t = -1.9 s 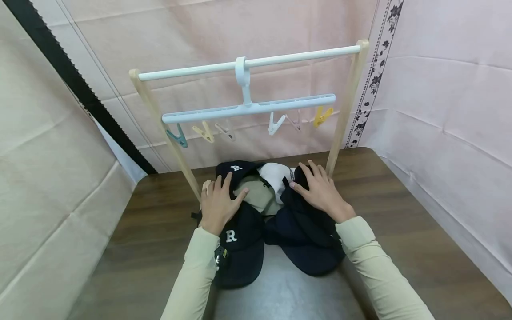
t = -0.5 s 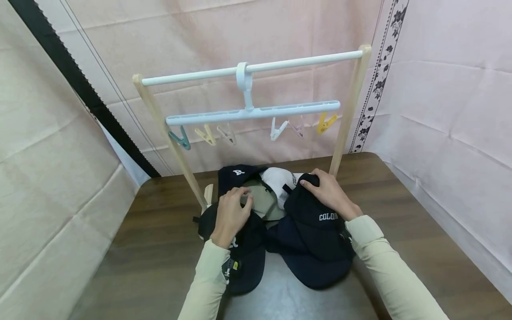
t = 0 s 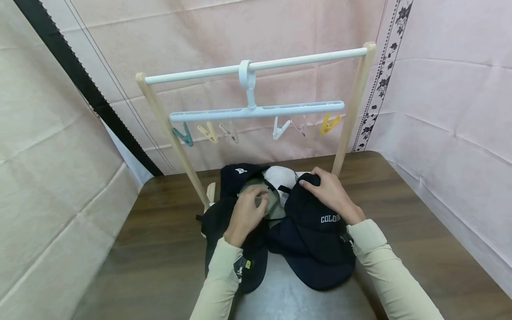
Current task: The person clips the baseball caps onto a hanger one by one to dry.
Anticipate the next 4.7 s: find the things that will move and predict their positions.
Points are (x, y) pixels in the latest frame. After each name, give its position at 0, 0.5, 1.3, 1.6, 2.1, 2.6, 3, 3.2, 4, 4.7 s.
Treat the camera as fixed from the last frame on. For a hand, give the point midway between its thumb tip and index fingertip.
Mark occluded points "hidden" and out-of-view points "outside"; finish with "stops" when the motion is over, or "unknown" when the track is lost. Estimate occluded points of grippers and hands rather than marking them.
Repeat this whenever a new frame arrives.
black COLORADO baseball cap: (316, 222) (309, 226) (305, 226) (302, 224) (298, 226) (298, 227) (298, 228) (299, 228) (301, 228) (300, 223)
left hand: (266, 193) (289, 194) (286, 185) (279, 181) (273, 182) (273, 170) (279, 143) (283, 130) (289, 125) (282, 132)
right hand: (303, 180) (298, 183) (290, 182) (294, 180) (288, 183) (291, 185) (292, 187) (292, 187) (292, 186) (292, 182)

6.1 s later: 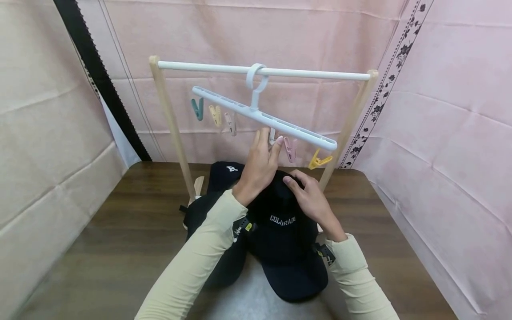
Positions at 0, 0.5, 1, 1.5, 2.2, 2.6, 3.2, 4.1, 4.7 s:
black COLORADO baseball cap: (282, 219) (280, 216) (276, 212) (275, 205) (278, 201) (280, 199) (278, 196) (274, 190) (273, 189)
light blue clip hanger: (257, 115) (256, 115) (256, 113) (259, 114) (267, 118) stops
left hand: (278, 135) (277, 139) (272, 137) (270, 137) (271, 136) (270, 136) (266, 134) stops
right hand: (282, 180) (278, 175) (276, 172) (276, 167) (276, 166) (277, 160) (274, 159) (275, 155) (274, 153)

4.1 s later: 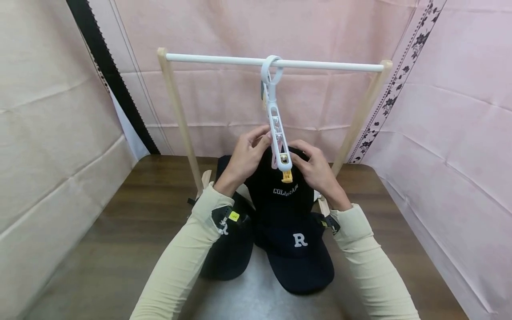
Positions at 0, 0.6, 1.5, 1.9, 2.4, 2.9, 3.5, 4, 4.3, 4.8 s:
black COLORADO baseball cap: (281, 187) (277, 185) (274, 185) (275, 184) (275, 188) (279, 188) (277, 188) (277, 188) (278, 187) (269, 185)
left hand: (274, 130) (273, 130) (271, 132) (273, 134) (272, 140) (266, 145) (249, 162) (246, 184) (249, 197) (248, 202)
right hand: (282, 150) (282, 149) (282, 149) (283, 149) (287, 153) (298, 156) (308, 175) (304, 194) (303, 201) (297, 220)

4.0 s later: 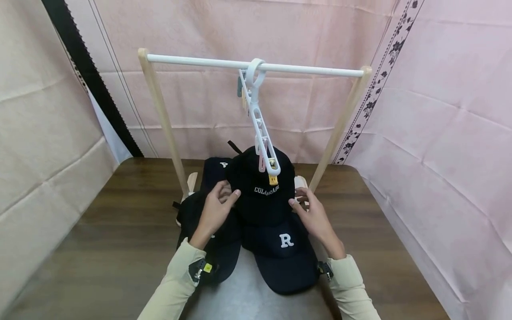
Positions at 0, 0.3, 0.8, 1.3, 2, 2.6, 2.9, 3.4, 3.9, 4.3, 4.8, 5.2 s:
black COLORADO baseball cap: (262, 187) (263, 185) (253, 183) (257, 175) stops
left hand: (233, 185) (236, 198) (234, 204) (230, 198) (227, 197) (225, 197) (221, 196) (232, 191) (264, 175) (296, 164) (278, 163) (257, 162)
right hand: (290, 195) (290, 202) (284, 220) (282, 225) (285, 226) (283, 221) (285, 213) (285, 210) (281, 212) (272, 203) (281, 211) (281, 212)

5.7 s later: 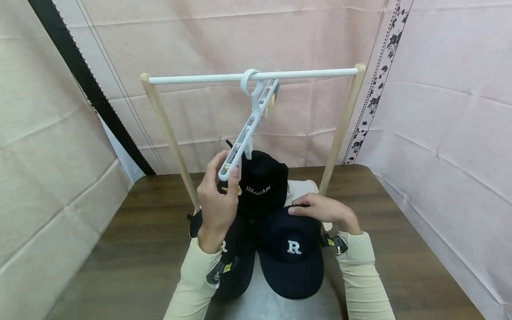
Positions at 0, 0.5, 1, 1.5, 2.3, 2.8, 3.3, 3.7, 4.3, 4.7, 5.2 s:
black COLORADO baseball cap: (261, 184) (261, 184) (261, 184) (261, 184) (261, 184) (261, 184) (261, 184) (244, 176) (238, 165) (241, 162) (256, 151)
navy baseball cap with white R: (290, 251) (291, 246) (291, 246) (291, 247) (292, 242) stops
left hand: (229, 160) (199, 152) (186, 143) (181, 134) (198, 141) (198, 136) (222, 131) (229, 138) (225, 132) (230, 127) (243, 136)

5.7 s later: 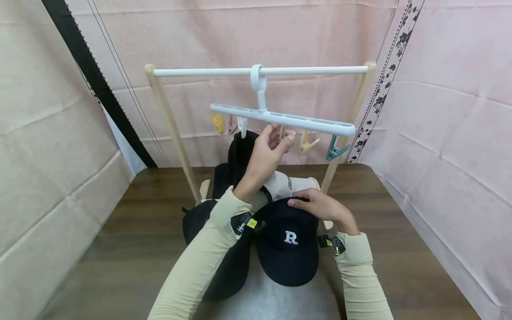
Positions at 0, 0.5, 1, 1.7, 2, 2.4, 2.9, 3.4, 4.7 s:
navy baseball cap with white R: (287, 241) (287, 238) (284, 219) (283, 206) (281, 208) (279, 204) (279, 198) (277, 194) (274, 194)
light blue clip hanger: (266, 116) (260, 118) (256, 116) (257, 117) stops
left hand: (289, 131) (279, 139) (265, 138) (266, 141) (266, 140) (265, 141) stops
right hand: (288, 206) (289, 203) (286, 194) (285, 178) (283, 173) (282, 169) (276, 166) (269, 163) (268, 156)

